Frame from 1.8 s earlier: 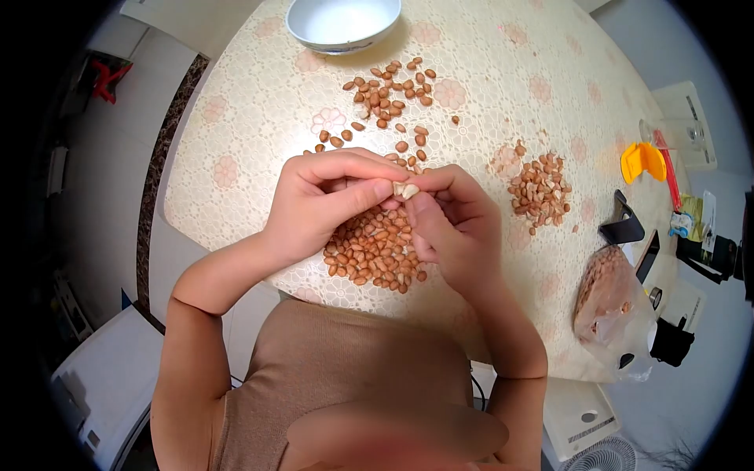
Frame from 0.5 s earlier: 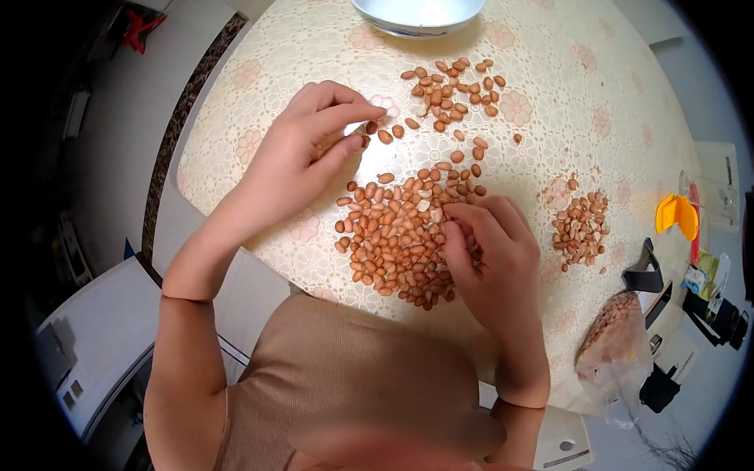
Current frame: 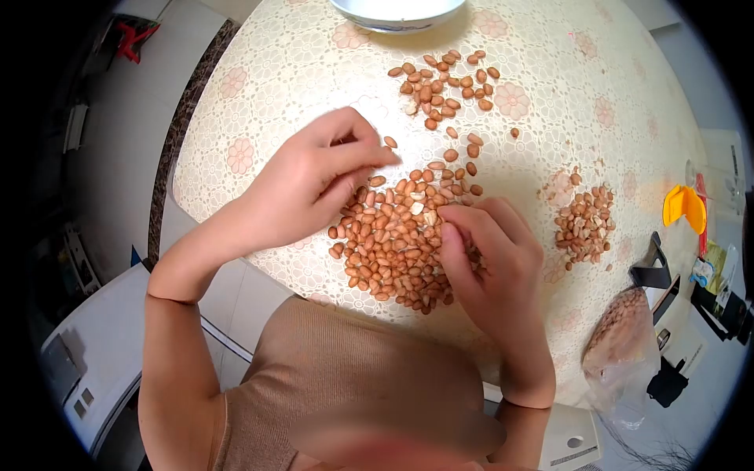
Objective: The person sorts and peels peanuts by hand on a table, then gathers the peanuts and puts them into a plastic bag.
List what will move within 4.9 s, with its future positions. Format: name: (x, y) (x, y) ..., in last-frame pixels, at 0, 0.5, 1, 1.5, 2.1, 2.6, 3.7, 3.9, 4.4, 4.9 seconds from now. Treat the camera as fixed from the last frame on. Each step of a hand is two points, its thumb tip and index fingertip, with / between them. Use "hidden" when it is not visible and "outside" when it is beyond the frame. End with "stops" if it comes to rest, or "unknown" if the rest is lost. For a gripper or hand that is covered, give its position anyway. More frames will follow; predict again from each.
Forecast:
peanut kernel: hidden hidden hidden (349, 165) (351, 173) (426, 206) (417, 199) (416, 201) (406, 215) (419, 195)
left hand: (357, 167)/(388, 159) (411, 121)/(402, 109) (408, 181)/(421, 157) (333, 98)/(337, 86) (352, 177)/(348, 164) (409, 210)/(423, 201) (388, 209)/(406, 194) (402, 211)/(417, 190) (396, 220)/(396, 220) (399, 181)/(411, 215)
right hand: (449, 233)/(450, 219) (450, 233)/(454, 218) (497, 198)/(481, 187) (614, 203)/(616, 206) (586, 208)/(585, 207) (413, 226)/(435, 218) (415, 199)/(416, 214) (414, 200)/(415, 210) (398, 227)/(408, 235) (436, 201)/(415, 229)

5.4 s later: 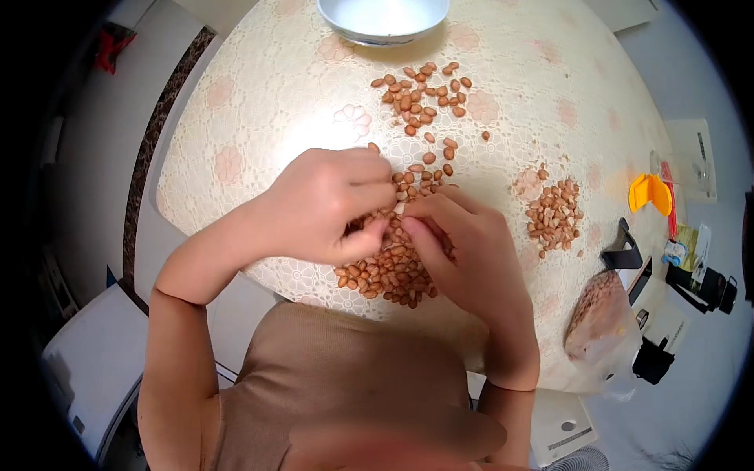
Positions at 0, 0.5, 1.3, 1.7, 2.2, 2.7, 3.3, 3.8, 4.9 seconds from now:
peanut kernel: hidden hidden hidden hidden (411, 115) (432, 129) (425, 138) (422, 143) (419, 145)
left hand: (380, 210)/(370, 204) (377, 117)/(390, 106) (371, 139)/(402, 135) (375, 116)/(397, 109) (402, 109)/(409, 101) (417, 131)/(426, 122) (411, 143)/(419, 132) (407, 148)/(417, 137) (405, 148)/(413, 139)
right hand: (414, 221)/(418, 223) (416, 213)/(423, 216) (462, 172)/(443, 134) (446, 168)/(427, 142) (427, 132)/(428, 126) (433, 138)/(441, 130) (416, 149)/(434, 147) (420, 153)/(430, 149) (407, 150)/(426, 151)

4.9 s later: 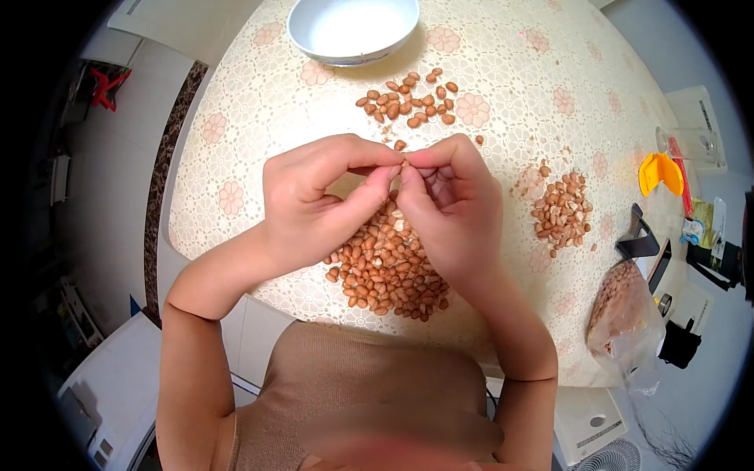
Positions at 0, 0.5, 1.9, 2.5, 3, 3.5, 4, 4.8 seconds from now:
small cluster of peanuts: (409, 98) (409, 98) (409, 98) (409, 98) (366, 109) (415, 142) (421, 162) hidden
peanut kernel: (404, 164) (403, 169) (542, 150) hidden hidden hidden hidden hidden
left hand: (389, 170)/(395, 160) (387, 176)/(393, 166) (322, 87)/(335, 113) (318, 81)/(328, 114) (315, 80)/(326, 102) (339, 102)/(342, 101) (361, 121)/(363, 113) (365, 180)/(392, 164)
right hand: (394, 170)/(412, 169) (390, 174)/(412, 176) (546, 163)/(544, 139) (427, 205)/(434, 137) (365, 189)/(352, 120) (427, 209)/(421, 135) (412, 213)/(412, 143) (439, 155)/(458, 102)

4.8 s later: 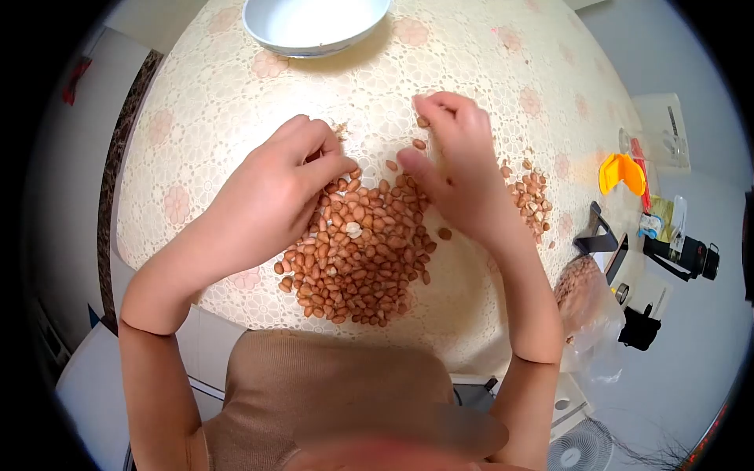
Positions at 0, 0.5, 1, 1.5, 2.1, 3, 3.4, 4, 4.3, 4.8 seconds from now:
large pile of peanuts: (357, 250) (348, 256) (357, 259) (371, 274) stops
peanut kernel: hidden hidden hidden (375, 205) (416, 312) (412, 348) (414, 349) (401, 319) (390, 309) (390, 309)
left hand: (317, 185)/(347, 168) (294, 202)/(346, 186) (309, 229)/(327, 209) (369, 204)/(374, 197) (409, 324)/(424, 309) (416, 362)/(411, 345) (412, 352)/(407, 349) (387, 307)/(387, 331) (357, 289)/(335, 295) (329, 176)/(328, 170)
right hand: (397, 157)/(421, 100) (353, 305)/(365, 229) (398, 293)/(402, 261) (418, 289)/(419, 266) (411, 318)/(404, 313) (403, 347)/(414, 348) (403, 352)/(412, 352) (415, 318)/(407, 338) (397, 302)/(402, 312) (396, 289)/(413, 305)

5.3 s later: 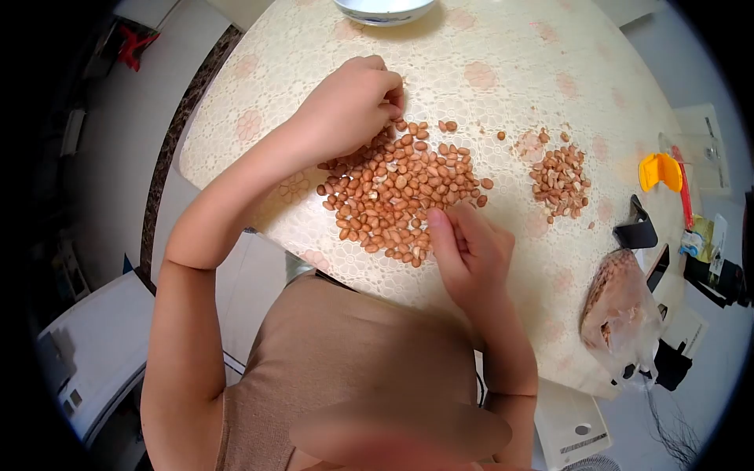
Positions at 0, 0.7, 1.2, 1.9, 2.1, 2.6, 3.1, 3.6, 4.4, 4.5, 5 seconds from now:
peanut kernel: (395, 115) (427, 179) (434, 199) (560, 183) (570, 182) hidden hidden hidden hidden hidden hidden
peanut kernel: hidden hidden hidden hidden hidden hidden hidden (398, 116) (428, 173) (436, 191) (422, 212)
left hand: (395, 108)/(391, 107) (426, 165)/(424, 158) (431, 183)/(429, 175) (310, 97)/(333, 79) (316, 129)/(347, 116) (338, 145)/(357, 131) (378, 123)/(397, 108) (377, 122)/(398, 110) (418, 178)/(422, 170) (426, 192)/(433, 186) (412, 217)/(411, 211)
right hand: (430, 216)/(445, 234) (435, 200)/(440, 164) (443, 207)/(436, 188) (565, 193)/(565, 185) (576, 190)/(577, 182) (589, 200)/(592, 186) (581, 201)/(585, 185) (581, 207)/(585, 192) (475, 227)/(468, 197) (452, 231)/(449, 214) (419, 225)/(431, 226)

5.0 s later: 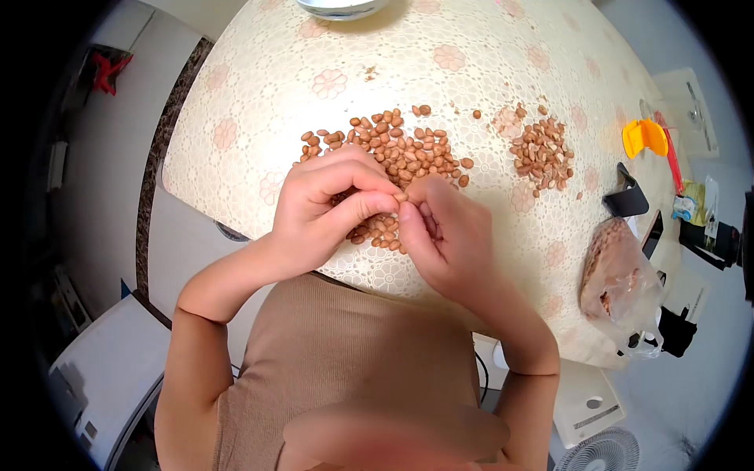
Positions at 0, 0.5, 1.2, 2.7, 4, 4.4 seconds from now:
peanut kernel: hidden hidden (378, 146) (390, 197) (375, 199) (374, 169)
left hand: (391, 202)/(390, 197) (355, 171)/(353, 157) (356, 157)/(363, 146) (380, 208)/(389, 185) (358, 205)/(362, 198) (284, 150)/(297, 130)
right hand: (399, 209)/(411, 209) (406, 111)/(402, 100) (383, 160)/(383, 143) (390, 199)/(403, 203) (383, 205)/(379, 193) (388, 190)/(381, 173)

